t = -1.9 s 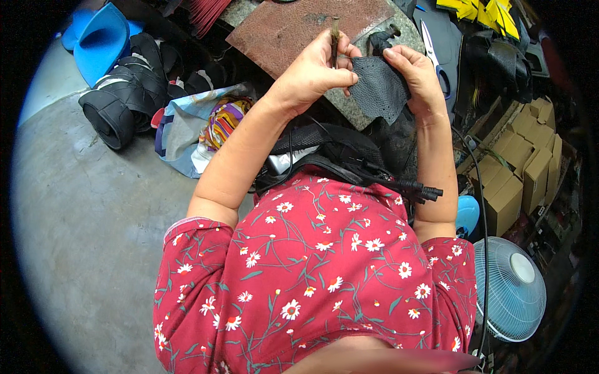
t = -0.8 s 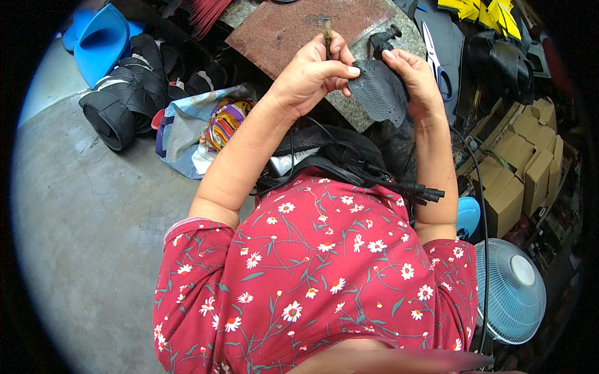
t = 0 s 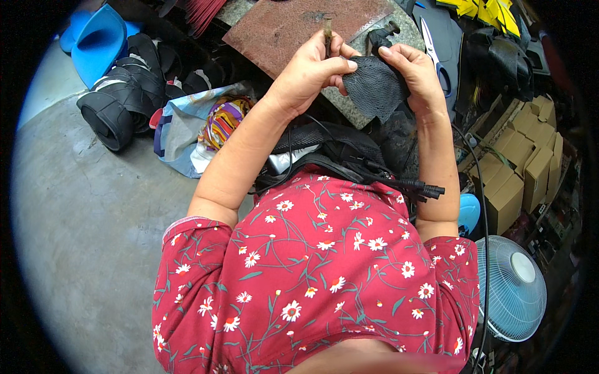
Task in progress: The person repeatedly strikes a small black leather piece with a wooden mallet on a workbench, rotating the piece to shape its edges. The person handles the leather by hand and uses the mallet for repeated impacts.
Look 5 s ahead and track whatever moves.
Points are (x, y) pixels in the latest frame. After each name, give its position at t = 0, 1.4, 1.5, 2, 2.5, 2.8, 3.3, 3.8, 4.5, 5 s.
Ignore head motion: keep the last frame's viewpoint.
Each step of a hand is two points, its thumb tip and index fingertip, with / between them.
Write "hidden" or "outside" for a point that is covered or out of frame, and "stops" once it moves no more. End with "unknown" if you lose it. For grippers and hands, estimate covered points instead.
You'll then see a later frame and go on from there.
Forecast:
black textured leather piece: (375, 87) (374, 69) (374, 64) (379, 66) (385, 69) (383, 67) (386, 70) (391, 67) (379, 76) (369, 51)
small thin glue brush: (328, 42) (324, 37) (327, 37) (327, 40) (333, 40) (336, 41) (334, 32) (330, 45) (320, 49) (308, 38)
left hand: (353, 67)/(338, 51) (355, 56)/(334, 48) (359, 59)/(336, 49) (356, 54)/(337, 50) (368, 75)/(343, 54) (363, 67)/(344, 49) (364, 63)/(343, 47) (362, 77)/(339, 53) (351, 74)/(332, 57) (353, 55)/(325, 43)
right hand: (380, 49)/(382, 61) (385, 64)/(376, 57) (384, 62)/(375, 57) (380, 56)/(373, 51) (389, 58)/(379, 51) (387, 55)/(378, 48) (392, 59)/(387, 49) (397, 54)/(392, 45) (385, 60)/(374, 60) (419, 76)/(369, 79)

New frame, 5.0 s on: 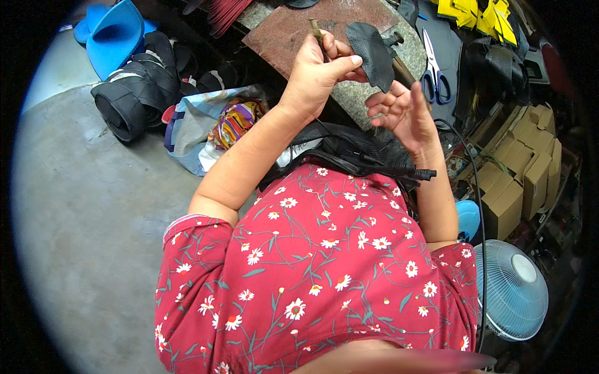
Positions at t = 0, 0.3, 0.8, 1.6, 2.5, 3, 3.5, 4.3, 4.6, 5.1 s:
black textured leather piece: (373, 55) (382, 59) (380, 64) (380, 56) (391, 43) (385, 45) (380, 65) (382, 72) stops
small thin glue brush: (320, 42) (328, 42) (325, 38) (326, 45) (335, 36) (330, 34) (336, 37) (330, 44) stops
left hand: (359, 58)/(334, 47) (364, 60)/(340, 49) (356, 60)/(337, 53) (351, 53)/(338, 48) (365, 52)/(347, 42) (362, 55)/(342, 39) (360, 64)/(348, 44) (358, 69)/(342, 49) stops
right hand: (418, 78)/(373, 82) (391, 76)/(384, 69) (381, 88)/(379, 74) (374, 73)/(375, 63) (384, 56)/(384, 52) (393, 54)/(388, 46) (381, 58)/(378, 50) (386, 60)/(380, 57) (380, 57)/(378, 54) (380, 60)/(377, 60)

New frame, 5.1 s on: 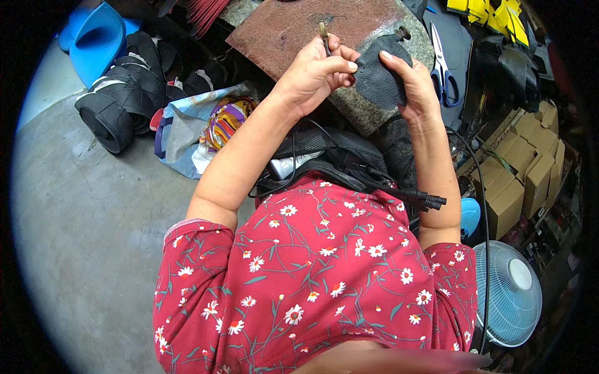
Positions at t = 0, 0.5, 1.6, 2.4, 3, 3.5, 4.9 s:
black textured leather piece: (382, 72) (380, 70) (365, 75) (362, 79) (348, 83) (358, 67) (357, 76)
small thin glue brush: (326, 41) (324, 39) (332, 40) (327, 41) (309, 46) (317, 32) (325, 29)
left hand: (352, 63)/(337, 47) (349, 57)/(337, 46) (362, 60)/(342, 48) (355, 61)/(337, 51) (340, 64)/(321, 55) (349, 46)/(329, 36) (356, 44)/(336, 36)
right hand: (380, 56)/(377, 54) (379, 55)/(379, 52) (374, 54)/(372, 50) (409, 33)/(375, 50) (439, 30)/(423, 37) (370, 58)/(365, 54) (380, 56)/(371, 60)

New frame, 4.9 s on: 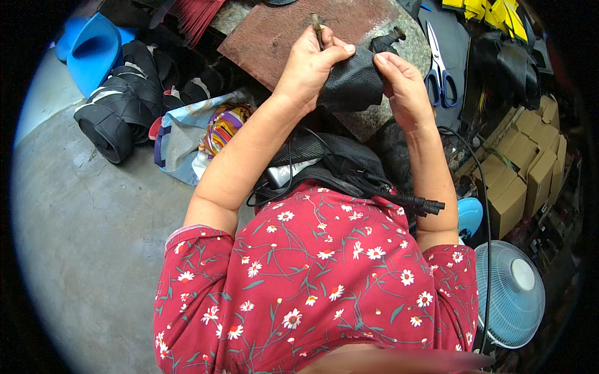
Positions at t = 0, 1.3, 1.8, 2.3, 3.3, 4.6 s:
black textured leather piece: (354, 80) (348, 61) (363, 62) (365, 78) (360, 99) (372, 92)
small thin glue brush: (318, 34) (302, 24) (307, 26) (321, 48) (304, 68) (300, 58)
left hand: (352, 48)/(331, 40) (346, 41)/(315, 28) (350, 35)/(326, 31) (355, 85)/(334, 57) (341, 99)/(314, 74) (336, 72)/(315, 60)
right hand: (376, 59)/(367, 63) (368, 79)/(369, 85) (383, 74)/(382, 82) (378, 71)/(374, 57) (373, 71)/(361, 66) (387, 70)/(380, 61)

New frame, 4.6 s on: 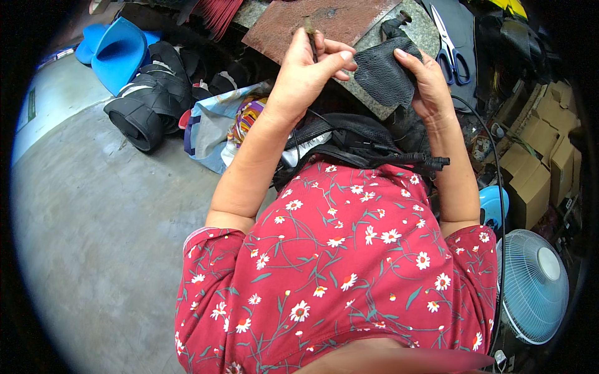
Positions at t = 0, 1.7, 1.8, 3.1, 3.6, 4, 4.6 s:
black textured leather piece: (386, 73) (386, 85) (386, 85) (375, 83) (376, 84) (381, 87) (383, 80)
small thin glue brush: (312, 43) (331, 42) (332, 47) (330, 49) (330, 44) (333, 42) (327, 39)
left hand: (346, 54)/(326, 45) (363, 61)/(346, 49) (365, 64)/(347, 49) (365, 64)/(345, 50) (365, 63)/(344, 50) (364, 61)/(346, 48) (362, 58)/(338, 45)
right hand: (398, 52)/(391, 44) (393, 60)/(385, 56) (392, 60)/(385, 56) (392, 43)/(376, 48) (383, 61)/(373, 58) (383, 60)/(373, 58) (386, 65)/(376, 57)

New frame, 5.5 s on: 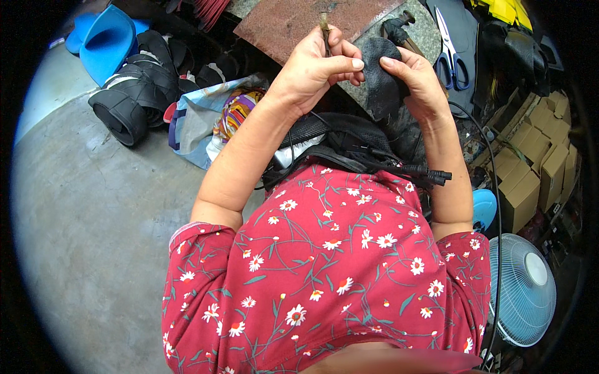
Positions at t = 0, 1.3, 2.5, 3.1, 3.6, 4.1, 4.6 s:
black textured leather piece: (382, 78) (373, 19) (376, 22) (397, 22) (395, 22) (401, 22) (402, 24)
small thin glue brush: (326, 36) outside outside outside outside outside outside
left hand: (359, 62)/(337, 43) (355, 3)/outside (357, 5)/outside (374, 5)/outside (375, 10)/outside (387, 9)/outside (385, 12)/outside
right hand: (383, 60)/(371, 54) (382, 10)/(393, 13) (385, 9)/(394, 0) (411, 3)/(417, 4) (411, 8)/outside (406, 3)/outside (403, 10)/outside

